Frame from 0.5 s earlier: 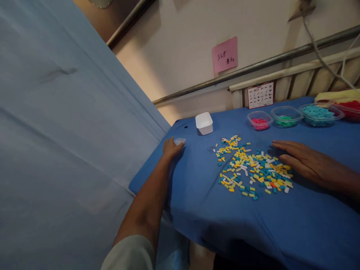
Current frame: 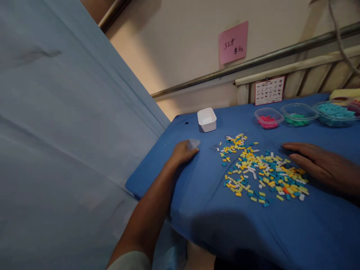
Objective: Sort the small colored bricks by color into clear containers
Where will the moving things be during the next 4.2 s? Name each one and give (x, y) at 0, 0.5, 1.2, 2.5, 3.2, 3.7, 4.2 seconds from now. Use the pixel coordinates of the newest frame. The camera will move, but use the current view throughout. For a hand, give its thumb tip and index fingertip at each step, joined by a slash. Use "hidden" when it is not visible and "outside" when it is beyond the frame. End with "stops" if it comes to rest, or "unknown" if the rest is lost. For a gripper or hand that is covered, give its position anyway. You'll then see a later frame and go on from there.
clear plastic lid: (192, 145) (192, 140) (318, 131) (323, 135) (315, 142) stops
pile of yellow, teal and white bricks: (260, 170) (260, 170) (260, 170) (249, 154) (259, 160) (255, 158) (261, 157)
left hand: (197, 149)/(190, 142) (191, 144)/(193, 145) (302, 161)/(307, 135) (303, 181)/(299, 159) (279, 200)/(267, 161) (261, 170)/(250, 150) (278, 170)/(268, 149)
right hand: (290, 157)/(280, 150) (289, 158)/(278, 153) (301, 150)/(289, 152) (345, 138)/(347, 128) (277, 193)/(262, 158) (277, 186)/(265, 155) (283, 170)/(275, 147)

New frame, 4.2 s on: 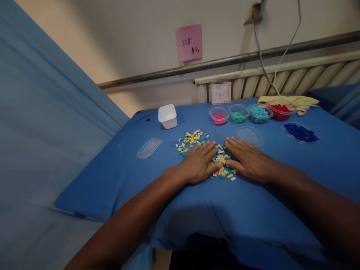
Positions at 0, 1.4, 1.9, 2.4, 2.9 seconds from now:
left hand: (221, 164)/(217, 146) (213, 202)/(207, 177) (206, 203)/(203, 186) (203, 244)/(207, 225) (206, 261)/(215, 250)
right hand: (225, 164)/(222, 145) (241, 169)/(231, 157) (244, 194)/(235, 183) (248, 193)/(241, 185) (251, 201)/(243, 190)

